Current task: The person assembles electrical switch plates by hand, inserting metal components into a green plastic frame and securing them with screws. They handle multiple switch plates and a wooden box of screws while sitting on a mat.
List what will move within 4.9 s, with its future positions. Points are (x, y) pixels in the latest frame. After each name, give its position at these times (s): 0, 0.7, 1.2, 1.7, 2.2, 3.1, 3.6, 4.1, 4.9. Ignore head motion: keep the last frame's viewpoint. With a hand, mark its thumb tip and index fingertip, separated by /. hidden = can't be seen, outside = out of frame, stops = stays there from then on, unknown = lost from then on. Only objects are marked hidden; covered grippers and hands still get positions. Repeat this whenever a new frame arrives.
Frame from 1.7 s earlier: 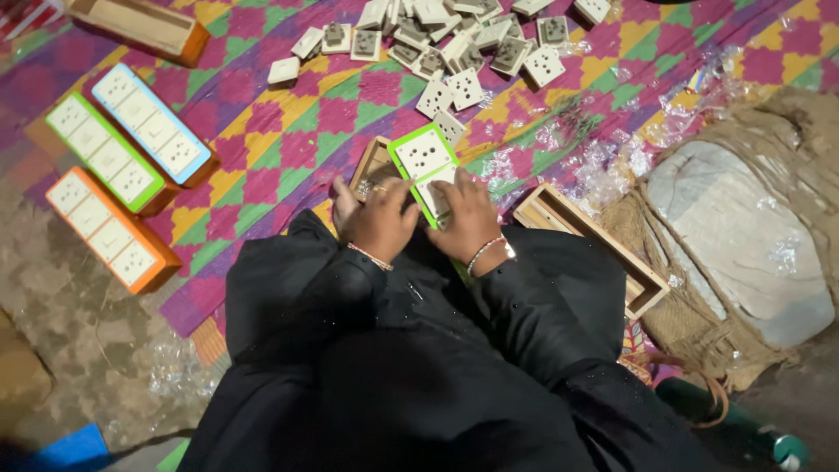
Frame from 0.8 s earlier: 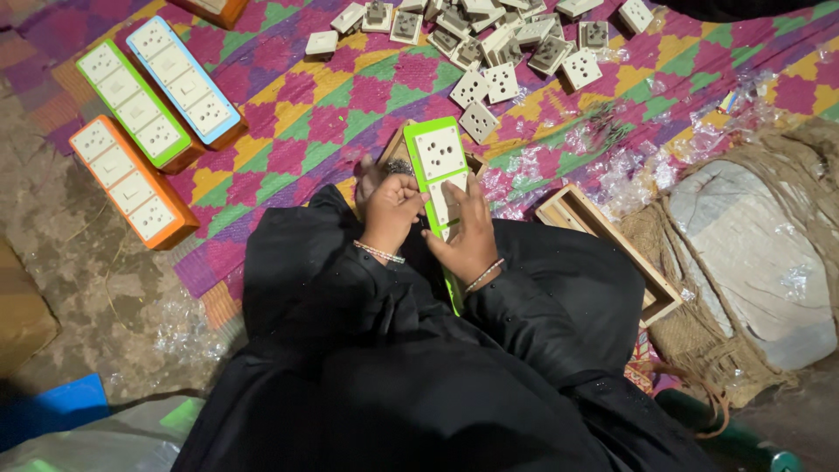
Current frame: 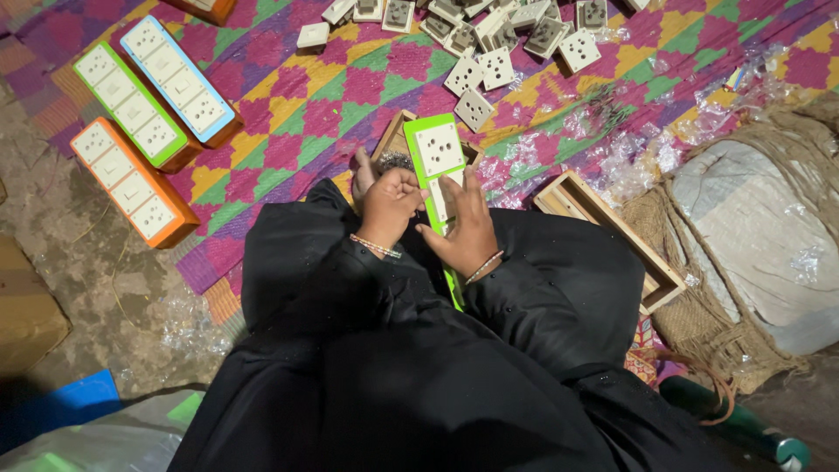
green switch plate with white sockets and switches: (447, 208) (448, 208) (448, 221) (481, 195) (487, 197) (488, 237) (486, 227) (466, 218) (466, 219)
left hand: (427, 191)/(421, 184) (424, 201)/(418, 193) (428, 208)/(423, 199) (407, 176)/(406, 173) (407, 174)/(410, 173) (425, 199)/(425, 199) (432, 198)/(432, 199) (451, 193)/(448, 189) (450, 191)/(448, 191)
right hand: (421, 229)/(446, 176) (421, 240)/(446, 196) (425, 239)/(437, 199) (471, 189)/(494, 155) (489, 186)/(497, 162) (485, 220)/(487, 196) (486, 217)/(487, 195) (473, 206)/(465, 191) (472, 211)/(464, 195)

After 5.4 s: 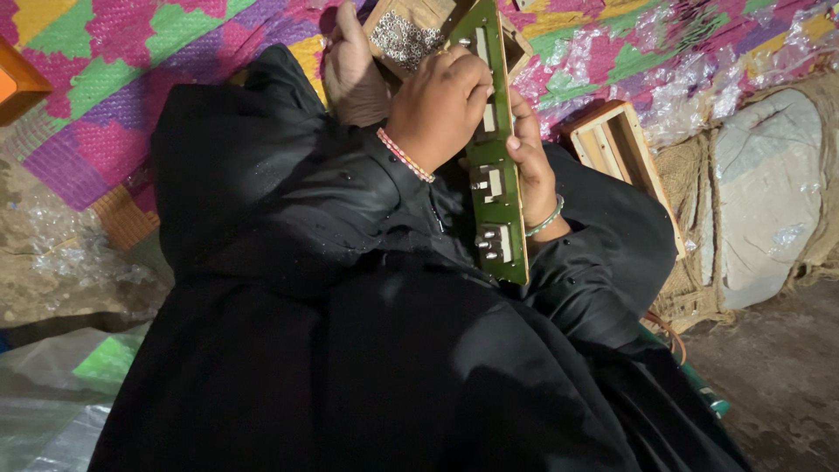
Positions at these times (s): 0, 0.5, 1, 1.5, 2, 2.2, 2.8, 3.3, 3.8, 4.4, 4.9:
green switch plate with white sockets and switches: (494, 139) (492, 138) (493, 140) (492, 141) (490, 141) (490, 141) (492, 143) (504, 139) (516, 140) (522, 142) (532, 134)
left hand: (487, 85)/(481, 83) (490, 92)/(485, 91) (491, 95)/(485, 92) (489, 95)/(479, 93) (487, 96)/(483, 92) (477, 95)/(481, 90) (475, 98)/(488, 102) (434, 104)/(440, 100) (415, 52)/(413, 53) (423, 40)/(419, 38) (496, 71)/(489, 66)
right hand: (511, 137)/(499, 89) (510, 139)/(502, 91) (511, 137)/(500, 90) (505, 140)/(499, 92) (503, 142)/(500, 92) (502, 142)/(499, 93) (505, 139)/(500, 91) (524, 135)/(519, 86) (542, 131)/(539, 86) (559, 135)/(551, 79) (584, 129)/(539, 91)

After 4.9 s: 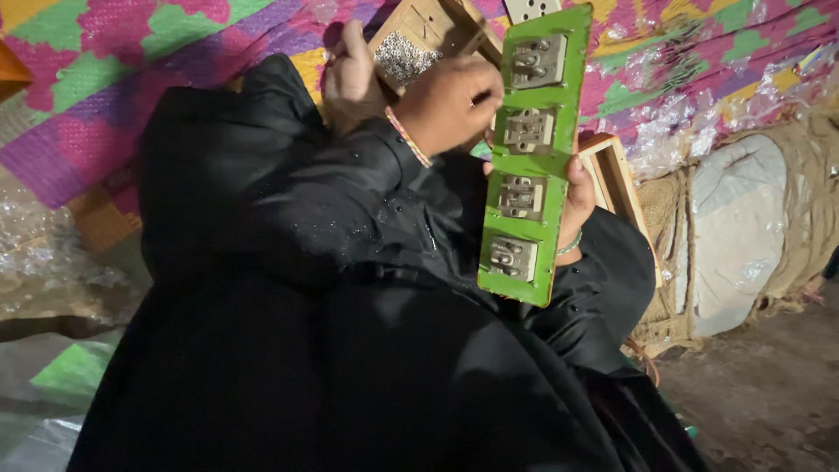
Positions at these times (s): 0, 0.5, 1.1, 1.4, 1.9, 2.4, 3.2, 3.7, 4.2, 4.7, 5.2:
left hand: (498, 100)/(492, 95) (503, 100)/(498, 101) (504, 102)/(500, 103) (507, 103)/(500, 104) (521, 102)/(516, 98) (521, 109)/(524, 102) (520, 111)/(522, 101) (515, 111)/(523, 99) (513, 102)/(520, 89) (507, 108)/(509, 92) (505, 106)/(507, 92)
right hand: (579, 159)/(537, 121) (584, 159)/(528, 121) (579, 165)/(547, 113) (575, 170)/(554, 116) (586, 168)/(575, 101) (584, 168)/(573, 105) (586, 167)/(571, 104) (583, 166)/(573, 104) (584, 167)/(572, 101) (575, 164)/(561, 108) (576, 165)/(545, 116)

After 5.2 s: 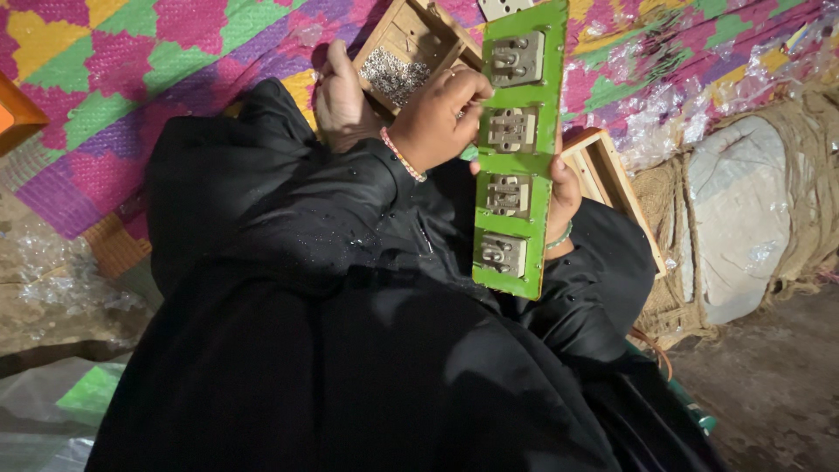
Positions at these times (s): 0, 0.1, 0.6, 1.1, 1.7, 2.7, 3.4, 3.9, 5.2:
green switch plate with white sockets and switches: (514, 160) (514, 159) (511, 162) (508, 163) (497, 161) (466, 132) (494, 128) stops
left hand: (485, 108)/(484, 94) (487, 112)/(484, 94) (482, 109)/(482, 95) (482, 111)/(480, 94) (496, 107)/(477, 80) (449, 74)/(474, 79) (399, 59)/(397, 47) (408, 85)/(399, 83) (496, 117)/(490, 112)
right hand: (560, 158)/(525, 113) (559, 160)/(526, 114) (554, 160)/(527, 112) (547, 164)/(536, 104) (503, 173)/(511, 112) (445, 197)/(477, 131) (505, 174)/(509, 121) (519, 165)/(515, 119) (521, 169)/(510, 119)

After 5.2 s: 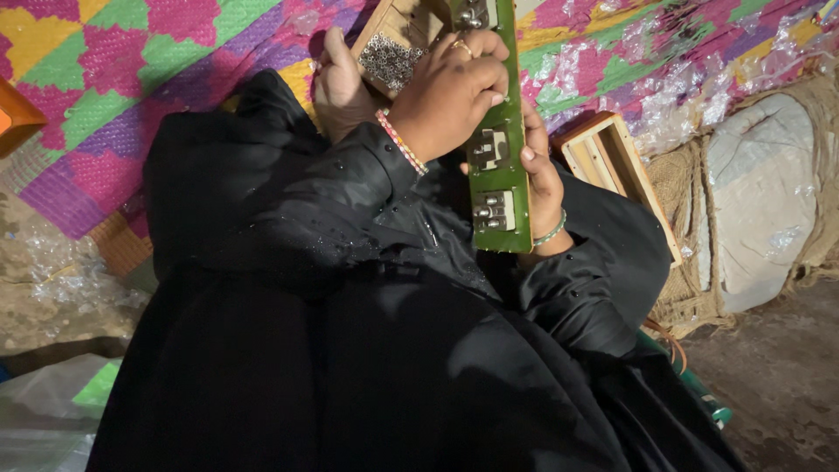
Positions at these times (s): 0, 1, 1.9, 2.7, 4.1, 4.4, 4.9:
left hand: (499, 95)/(493, 89) (507, 98)/(504, 94) (498, 93)/(495, 92) (497, 97)/(498, 84) (500, 107)/(493, 99) (496, 110)/(491, 102) (481, 102)/(492, 104)

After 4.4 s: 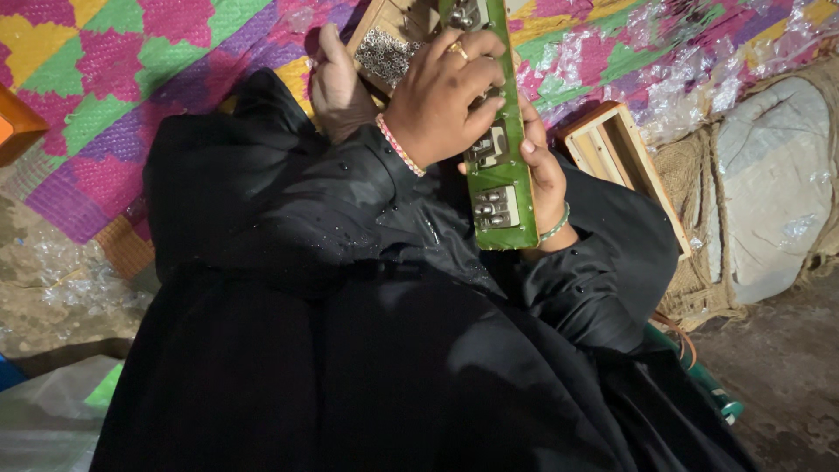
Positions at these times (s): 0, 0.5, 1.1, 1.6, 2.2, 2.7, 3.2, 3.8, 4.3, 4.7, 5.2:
green switch plate with white sockets and switches: (492, 109) (492, 108) (493, 113) (506, 102) (519, 113) (519, 118) (530, 105) (518, 85) stops
left hand: (494, 100)/(487, 92) (478, 93)/(489, 94) (486, 100)/(491, 106) (392, 36)/(396, 27) (422, 58)/(418, 62) (419, 65)/(413, 70) (432, 57)/(431, 53) (487, 83)/(480, 81) (485, 88)/(480, 81) (486, 89)/(488, 80) (484, 82)/(485, 77)
right hand: (527, 143)/(509, 90) (526, 142)/(511, 90) (523, 143)/(508, 93) (539, 139)/(530, 86) (549, 139)/(537, 82) (545, 144)/(534, 94) (562, 138)/(547, 84) (568, 123)/(515, 99) (568, 122)/(511, 101) (572, 120)/(519, 97) (570, 123)/(509, 100)

